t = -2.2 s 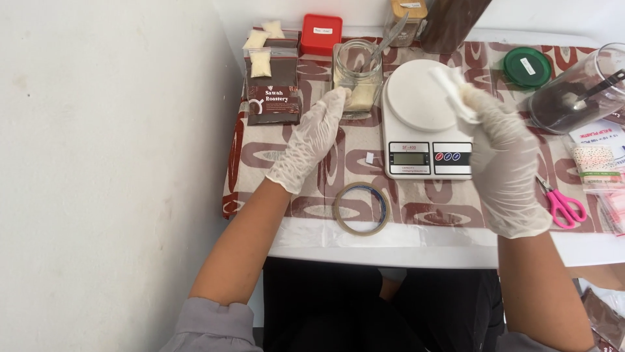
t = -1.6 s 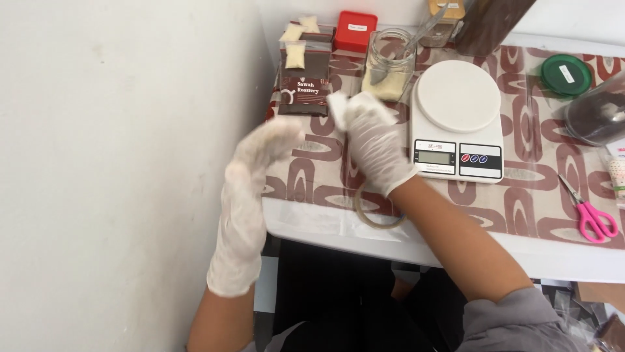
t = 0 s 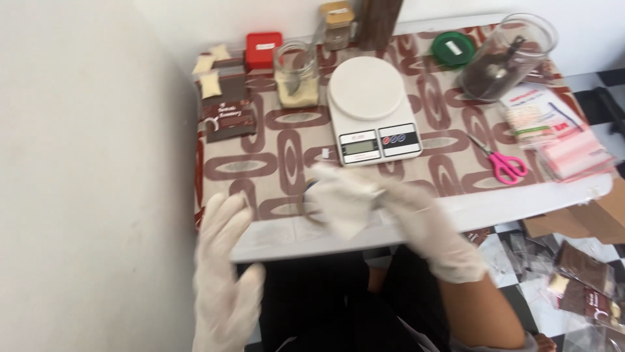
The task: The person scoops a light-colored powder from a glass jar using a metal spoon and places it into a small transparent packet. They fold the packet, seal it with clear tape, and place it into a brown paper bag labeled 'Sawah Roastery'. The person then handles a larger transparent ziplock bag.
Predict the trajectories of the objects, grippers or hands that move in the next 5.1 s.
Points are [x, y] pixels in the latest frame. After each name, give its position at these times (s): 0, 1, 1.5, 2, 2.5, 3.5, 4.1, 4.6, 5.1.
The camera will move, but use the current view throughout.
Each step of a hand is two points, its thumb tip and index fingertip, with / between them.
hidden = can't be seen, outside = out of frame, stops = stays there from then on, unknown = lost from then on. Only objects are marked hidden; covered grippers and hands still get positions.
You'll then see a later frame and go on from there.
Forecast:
crumpled white tissue: [344, 198] [429, 96] stops
tall clear jar of dark powder with a spoon: [506, 59] [512, 56] [487, 57] [472, 61] [468, 57] stops
clear ziplock bag with red seal: hidden hidden hidden hidden hidden [576, 154] [621, 201] [362, 126] [331, 92]
left hand: [249, 265]/[245, 221] [264, 194]/[242, 168] [263, 194]/[242, 167] [265, 193]/[241, 166] [286, 193]/[260, 156] [567, 201]/[580, 168] [602, 237]/[606, 175] [361, 131]/[357, 113] [326, 103]/[301, 70]
right hand: [375, 197]/[364, 176] [496, 70]/[522, 49] [478, 83]/[501, 70] [459, 79]/[480, 73] [448, 157]/[450, 130] [589, 195]/[603, 162] outside/[622, 211] [400, 105]/[390, 88] [362, 110]/[366, 100]

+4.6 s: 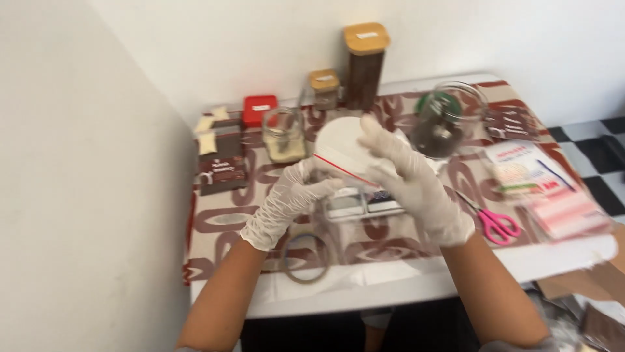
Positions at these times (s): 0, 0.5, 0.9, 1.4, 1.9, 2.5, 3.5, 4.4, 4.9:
clear ziplock bag with red seal: [340, 186] [312, 153] [309, 168] [317, 169] [305, 166] [318, 173] [323, 171] [311, 137] [281, 157]
left hand: [341, 189]/[338, 172] [307, 164]/[282, 135] [324, 174]/[322, 172] [321, 175]/[319, 177] [327, 183]/[325, 182] [328, 180]/[330, 170] [327, 187]/[325, 193] [299, 170]/[294, 190] [306, 181]/[301, 201]
right hand: [372, 168]/[362, 153] [343, 169]/[347, 160] [331, 182]/[330, 176] [324, 182]/[330, 182] [324, 185]/[335, 193] [330, 187]/[328, 197] [331, 181]/[336, 199] [322, 198]/[319, 193] [314, 195]/[312, 177]

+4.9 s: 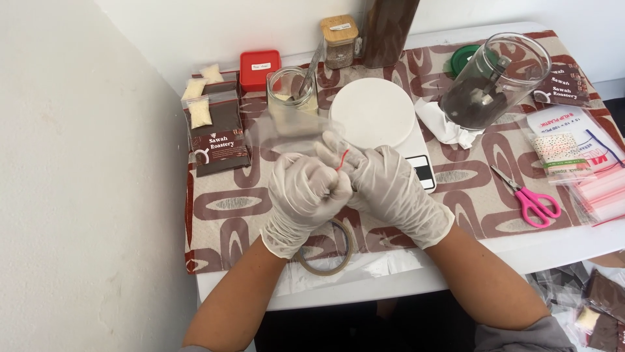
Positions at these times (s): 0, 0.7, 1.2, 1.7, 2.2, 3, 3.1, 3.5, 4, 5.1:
clear ziplock bag with red seal: [298, 137] [357, 112] [339, 127] [335, 136] [328, 133] [368, 102] [367, 103] [351, 118] [339, 164] [335, 156]
left hand: [331, 167]/[325, 192] [309, 131]/[281, 98] [289, 123]/[292, 118] [288, 121]/[290, 121] [275, 115]/[279, 108] [320, 135]/[315, 133] [317, 134]/[313, 136] [342, 174]/[296, 110] [356, 173]/[349, 126] [355, 169]/[339, 113]
right hand: [338, 182]/[335, 160] [378, 160]/[369, 140] [390, 154]/[371, 130] [368, 176]/[353, 154] [365, 168]/[350, 152] [396, 147]/[380, 115] [392, 148]/[378, 117] [386, 152]/[373, 116] [338, 191]/[345, 159] [345, 177]/[330, 169]

